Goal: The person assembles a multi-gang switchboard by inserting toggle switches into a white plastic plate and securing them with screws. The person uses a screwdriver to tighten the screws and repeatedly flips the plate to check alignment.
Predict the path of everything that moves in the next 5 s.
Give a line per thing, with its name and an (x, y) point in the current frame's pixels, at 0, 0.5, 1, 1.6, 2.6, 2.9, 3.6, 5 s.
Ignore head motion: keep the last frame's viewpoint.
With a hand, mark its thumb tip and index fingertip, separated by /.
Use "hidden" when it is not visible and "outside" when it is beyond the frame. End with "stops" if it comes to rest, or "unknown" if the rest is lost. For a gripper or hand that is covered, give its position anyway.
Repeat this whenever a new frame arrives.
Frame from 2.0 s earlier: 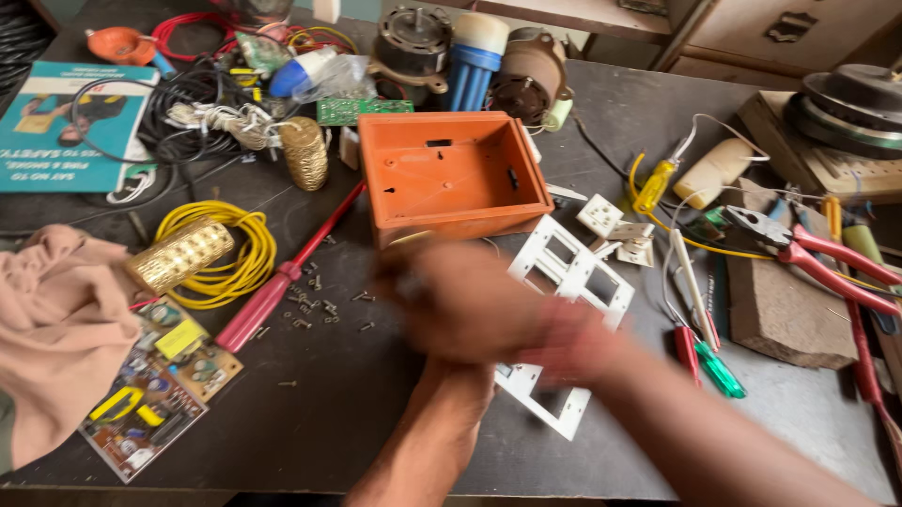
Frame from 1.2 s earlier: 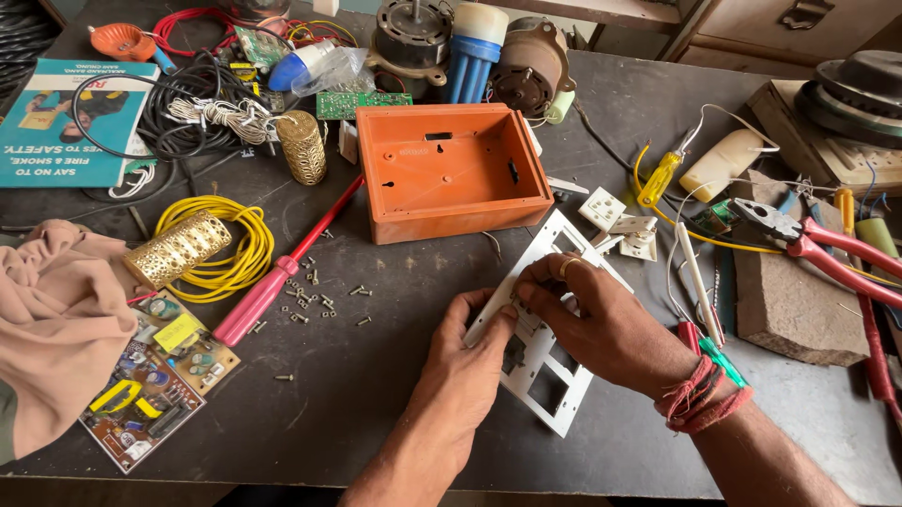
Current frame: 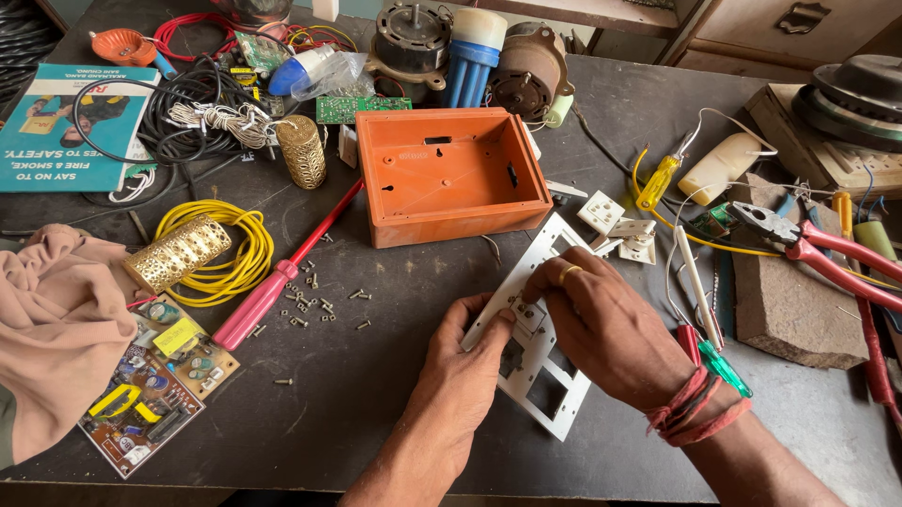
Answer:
white switchboard plate: (545, 327) (543, 326) (544, 326) (541, 327) (542, 328) (543, 329) (546, 218) (489, 311)
left hand: (505, 309)/(500, 313) (504, 309)/(502, 311) (506, 309)/(504, 315) (505, 309)/(502, 310) (505, 311)/(503, 311) (504, 310)/(504, 311) (502, 281)/(497, 258) (457, 307)/(442, 318)
right hand: (549, 297)/(534, 294) (545, 300)/(523, 294) (549, 303)/(529, 291) (544, 302)/(526, 293) (545, 305)/(525, 291) (543, 305)/(519, 290) (669, 188)/(631, 207) (683, 298)/(713, 300)

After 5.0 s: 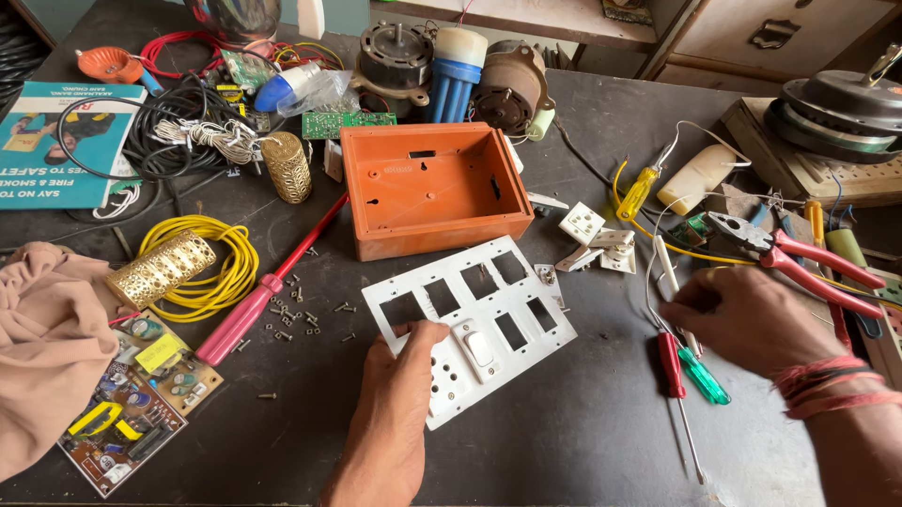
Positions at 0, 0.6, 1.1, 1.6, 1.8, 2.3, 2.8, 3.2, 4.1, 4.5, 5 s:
small red-handled screwdriver: (676, 392) (670, 392) (564, 272) (506, 299) (504, 301) (507, 304) (504, 312) (510, 322) (524, 316) (512, 311) (513, 317)
left hand: (439, 324)/(427, 335) (440, 325)/(439, 332) (446, 315)/(446, 325) (448, 321)/(454, 327) (448, 316)/(452, 329) (451, 314)/(453, 330) (449, 312)/(454, 328) (449, 320)/(457, 330) (452, 316)/(452, 324) (454, 317)/(455, 324) (454, 316)/(453, 332)
right hand: (660, 310)/(690, 312) (655, 376)/(682, 366) (598, 265)/(612, 202) (523, 301)/(540, 236) (520, 304)/(538, 240) (516, 304)/(536, 238) (525, 301)/(530, 242) (528, 296)/(533, 240) (542, 288)/(545, 229) (539, 292)/(548, 225) (546, 284)/(545, 228)

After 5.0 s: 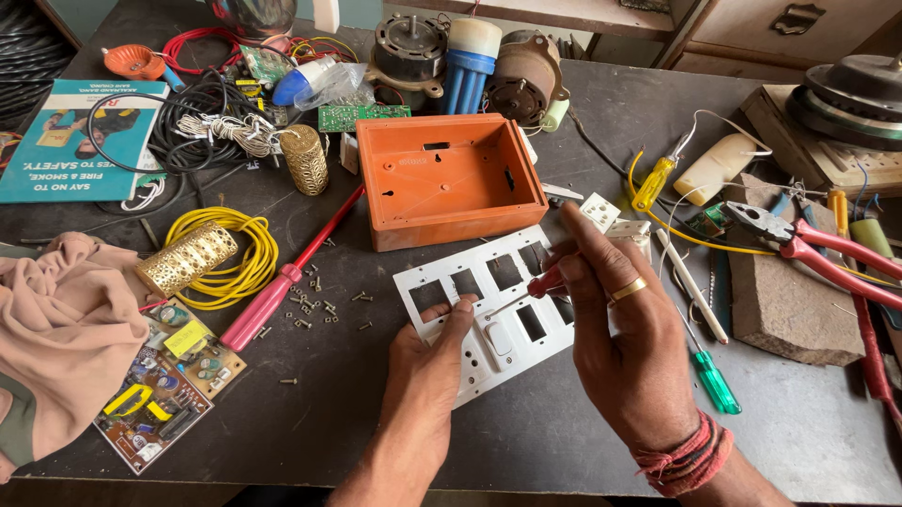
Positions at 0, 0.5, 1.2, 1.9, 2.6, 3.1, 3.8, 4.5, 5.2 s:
small red-handled screwdriver: (538, 287) (536, 288) hidden hidden (564, 315) (557, 318) (534, 329) (544, 331) (545, 326)
left hand: (470, 299)/(468, 315) (470, 300)/(473, 307) (470, 295)/(477, 299) (463, 301)/(467, 302) (450, 291)/(454, 304) stops
right hand: (565, 264)/(565, 207) (562, 276)/(563, 214) (653, 378)/(596, 403) (620, 380)/(596, 337) (580, 297)/(585, 264) (566, 302)/(579, 271) (552, 322)/(555, 264) (559, 317)/(561, 261) (563, 318)/(565, 257)

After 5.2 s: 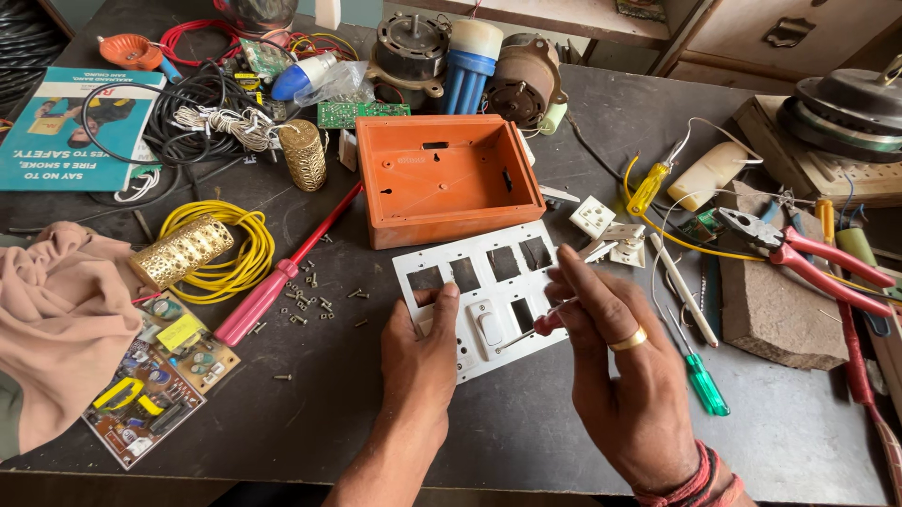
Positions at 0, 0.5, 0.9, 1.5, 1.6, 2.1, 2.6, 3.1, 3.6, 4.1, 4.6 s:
white switchboard plate: (489, 303) (489, 304) (489, 301) (490, 303) (491, 305) (492, 304) (498, 305) (516, 312) stops
small red-handled screwdriver: (547, 325) (546, 327) (540, 327) (541, 330) (550, 331) (548, 326) (627, 309) (618, 297) (625, 303) (633, 309) (633, 309)
left hand: (450, 284)/(453, 300) (449, 289)/(453, 300) (449, 287)/(452, 300) (450, 288)/(453, 296) (450, 289)/(454, 298) (451, 290)/(453, 301) (457, 289)/(457, 298) (478, 316)/(414, 273) (337, 329)/(324, 316) (291, 368)/(288, 360) (369, 345)/(357, 331)
right hand: (565, 317)/(569, 257) (565, 316)/(570, 250) (555, 315)/(561, 258) (553, 320)/(561, 258) (554, 320)/(565, 257) (558, 318)/(564, 257) (625, 276)/(622, 234) (585, 276)/(580, 252) (552, 302)/(559, 287) (669, 270)/(665, 258) (658, 266)/(670, 221)

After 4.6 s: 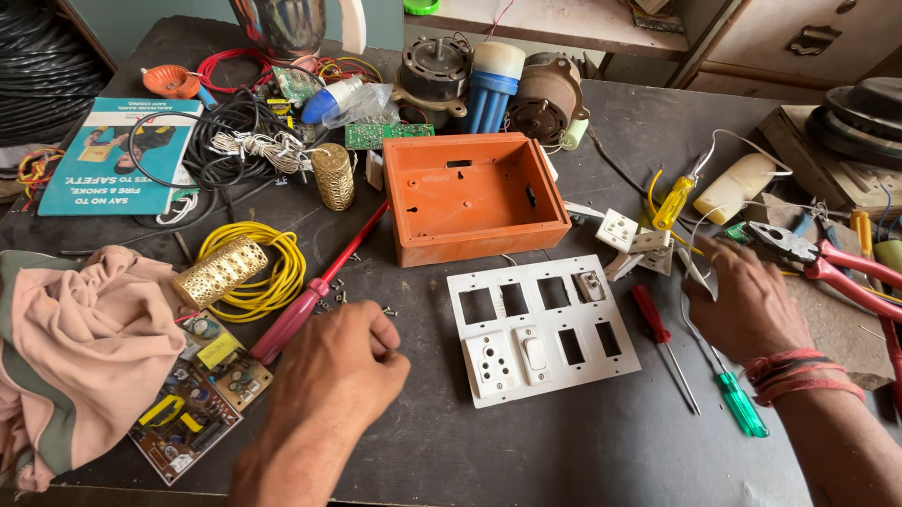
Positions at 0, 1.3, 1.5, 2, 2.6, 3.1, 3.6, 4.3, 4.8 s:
white toggle switch: hidden (515, 331) (528, 335) (526, 344) (601, 345) (581, 345) (583, 357) (577, 346) (574, 346)
left hand: (396, 363)/(384, 348) (511, 319)/(520, 299) (519, 322)/(529, 305) (512, 295)/(519, 326) (511, 313)/(462, 295) (502, 353)/(434, 292) (501, 356)/(448, 296) (501, 358)/(454, 300) (502, 356)/(456, 296)
right hand: (685, 284)/(696, 238) (550, 371)/(535, 326) (541, 356)/(535, 305) (552, 363)/(532, 323) (622, 327)/(600, 320) (583, 332)/(579, 301) (577, 340)/(584, 323) (585, 330)/(576, 311) (576, 337)/(586, 318)

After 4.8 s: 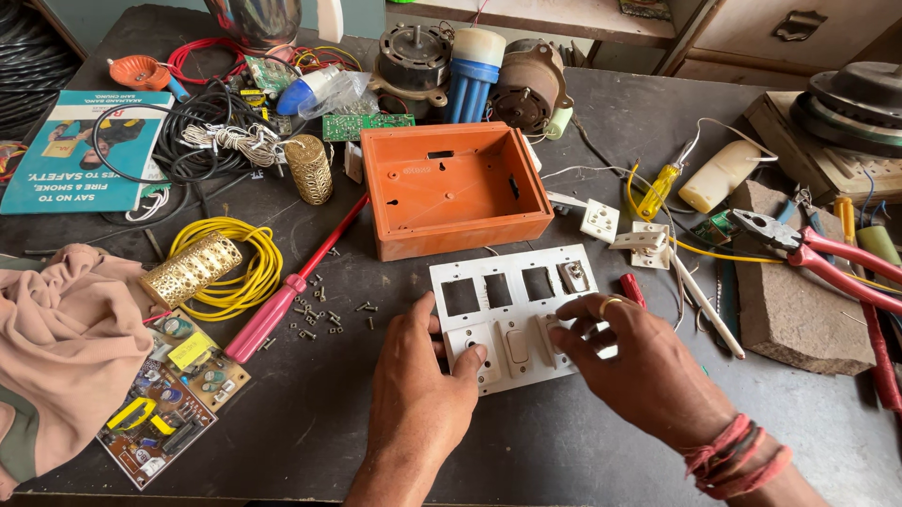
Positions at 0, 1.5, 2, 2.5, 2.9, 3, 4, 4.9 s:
white switchboard plate: (524, 318) (526, 318) (528, 312) (529, 307) (523, 309) (520, 310) (504, 307) (676, 164)
white toggle switch: (554, 339) (561, 331) (561, 326) (557, 324) (552, 327) (550, 326) (544, 325) (666, 215)
left hand: (481, 352)/(434, 292) (488, 319)/(450, 293) (495, 315)/(480, 285) (509, 330)/(473, 281) (508, 328)/(473, 281) (508, 329)/(478, 284) (496, 322)/(474, 285) (519, 306)/(482, 294)
right hand: (556, 330)/(566, 310) (545, 349)/(557, 303) (552, 346)/(567, 312) (548, 345)/(567, 316) (552, 335)/(561, 313) (549, 335)/(560, 306) (544, 367)/(548, 315) (681, 243)/(667, 248)

